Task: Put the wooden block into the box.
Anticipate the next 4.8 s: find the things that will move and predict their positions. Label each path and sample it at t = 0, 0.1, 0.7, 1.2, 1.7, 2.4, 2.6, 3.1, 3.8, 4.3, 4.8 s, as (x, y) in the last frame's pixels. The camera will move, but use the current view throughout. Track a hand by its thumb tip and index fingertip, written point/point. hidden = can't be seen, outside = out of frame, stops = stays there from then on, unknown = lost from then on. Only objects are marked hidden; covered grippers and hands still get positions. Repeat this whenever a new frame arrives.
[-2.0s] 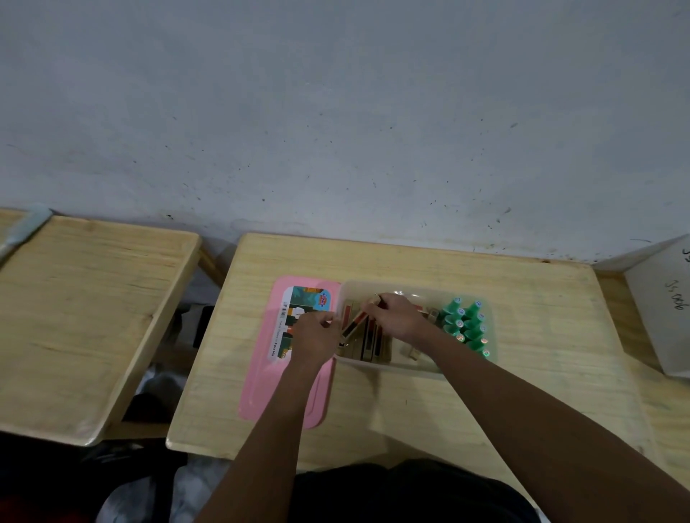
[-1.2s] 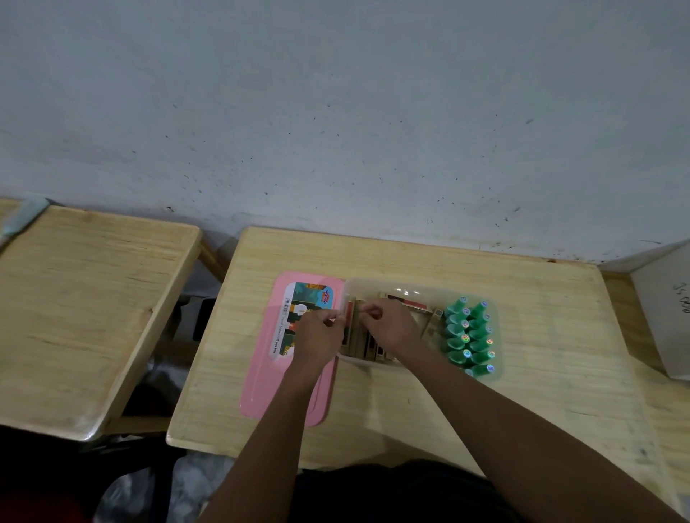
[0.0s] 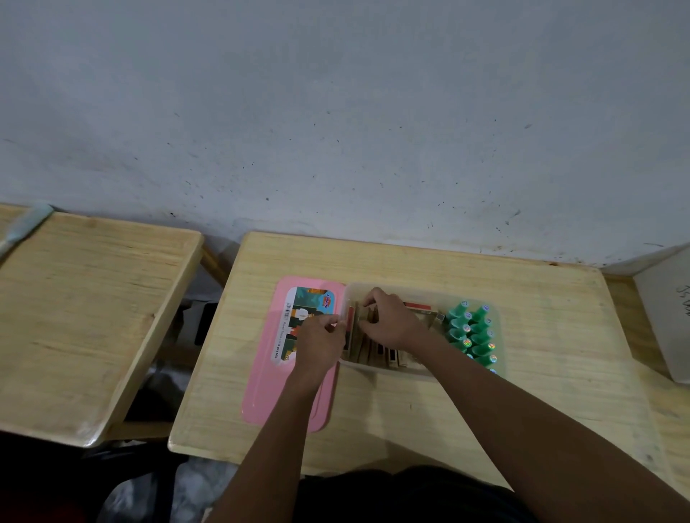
slim gold block with red and black stripe: (359, 332) (360, 332) (378, 326) (377, 333) (357, 331) stops
slim gold block with red and black stripe: (379, 348) (379, 348) (379, 348) (379, 348) (379, 348) (375, 342) (366, 333) (366, 330) (380, 325) (371, 322) (381, 326)
right hand: (360, 323)/(363, 304) (361, 320)/(364, 305) (387, 302)/(369, 297) (369, 311)/(367, 307) (351, 304)/(359, 314) (372, 334)/(370, 331) (362, 329)/(369, 324) (363, 339)/(373, 317) (389, 314)/(377, 330) (377, 335)/(372, 334) (383, 336)/(380, 323)

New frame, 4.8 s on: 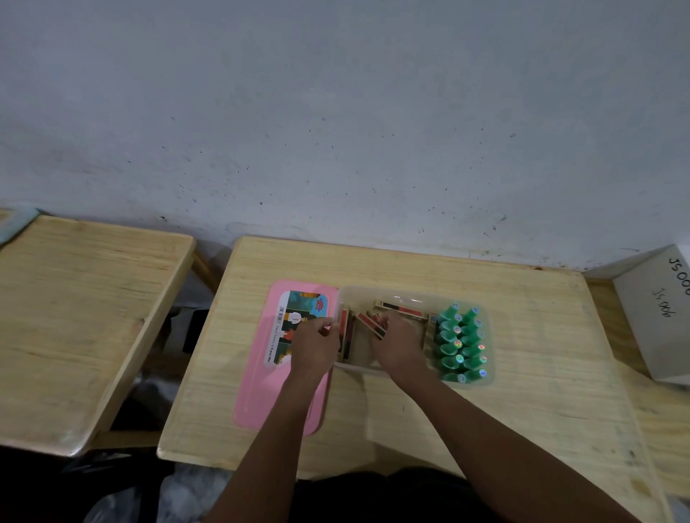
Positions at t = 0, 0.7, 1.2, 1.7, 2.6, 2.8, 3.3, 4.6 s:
slim gold block with red and black stripe: (374, 328) (359, 336) stops
slim gold block with red and black stripe: hidden (376, 324) (378, 332) (377, 329) (386, 333) (378, 331) (367, 338) hidden
right hand: (376, 339)/(373, 326) (356, 336)/(361, 342) (384, 335)/(386, 337) (367, 340)/(376, 350) (390, 336)/(390, 335) (382, 338)/(388, 336) (362, 338)/(361, 339) (387, 328)/(382, 327)

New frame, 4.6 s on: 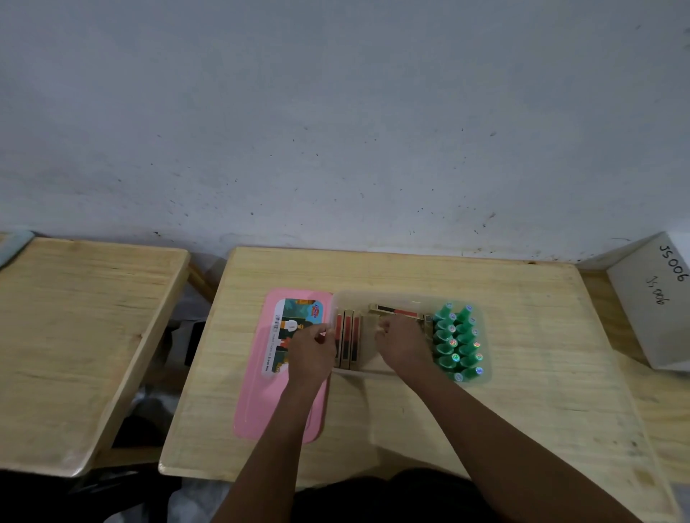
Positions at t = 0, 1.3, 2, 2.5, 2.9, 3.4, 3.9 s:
slim gold block with red and black stripe: (396, 312) (396, 312) (392, 316) (389, 321) (379, 331) (367, 337) (364, 339)
right hand: (382, 330)/(377, 329) (365, 341)/(364, 333) (393, 322)/(387, 310) (395, 320)/(399, 318) (382, 333)/(378, 324) (384, 344)/(369, 334) (368, 341)/(357, 330)

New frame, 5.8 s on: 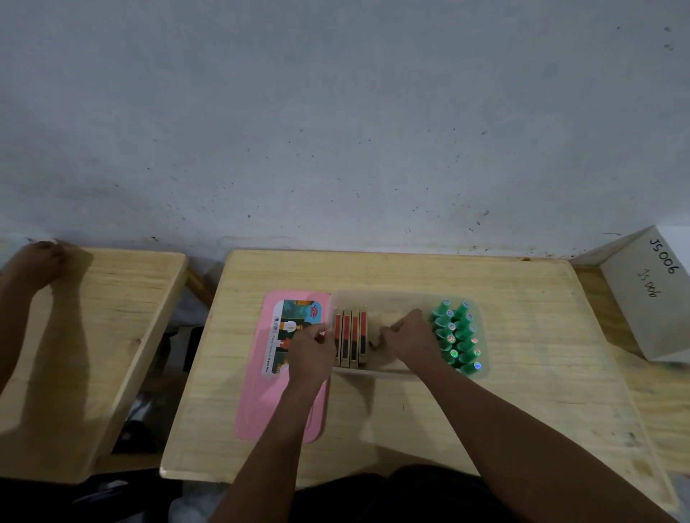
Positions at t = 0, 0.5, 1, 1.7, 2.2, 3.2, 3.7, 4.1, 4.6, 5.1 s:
slim gold block with red and black stripe: (388, 332) (391, 327) (386, 329) (379, 328) (371, 336) (372, 339) (371, 336) (371, 335) (371, 339) (372, 341)
left hand: (329, 327)/(325, 320) (329, 328)/(327, 321) (329, 326)/(327, 321) (330, 327)/(326, 319) (330, 327)/(326, 321) (330, 327)/(326, 320) (330, 328)/(326, 320) (330, 327)/(324, 321) (330, 328)/(326, 320) (320, 321)/(310, 321)
right hand: (381, 328)/(402, 324) (385, 327)/(383, 334) (378, 333)/(389, 333) (379, 341)/(390, 328) (376, 339)/(373, 333) (369, 337)/(377, 321) (362, 365)/(368, 344) (363, 347)/(370, 330) (363, 352)/(373, 323) (368, 341)/(374, 334)

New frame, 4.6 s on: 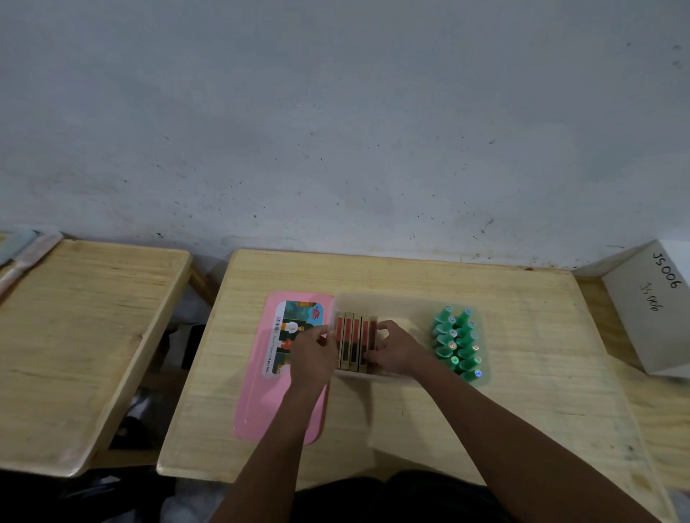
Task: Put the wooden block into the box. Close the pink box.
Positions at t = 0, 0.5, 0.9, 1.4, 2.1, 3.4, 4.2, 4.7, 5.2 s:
pink lid with picture label: (284, 366) (284, 366) (288, 370) (285, 314) (403, 316) (407, 338) (407, 337) (407, 338) (410, 285)
clear plastic box: (411, 340) (411, 340) (411, 340) (411, 340) (411, 340) (411, 340) (411, 340) (410, 354) (412, 296)
left hand: (332, 330)/(328, 323) (322, 323)/(312, 323) (282, 363)/(250, 359) (262, 281)/(257, 298) (310, 284)/(316, 285) (352, 330)/(336, 304) (370, 331)/(353, 296) (349, 322)/(327, 318) (350, 275)/(351, 289)
right hand: (364, 356)/(374, 327) (370, 345)/(375, 338) (366, 379)/(365, 374) (363, 337)/(361, 344) (471, 308)/(467, 305) (463, 321)/(467, 307) (435, 327)/(455, 305) (468, 330)/(484, 318) (465, 282)/(474, 269)

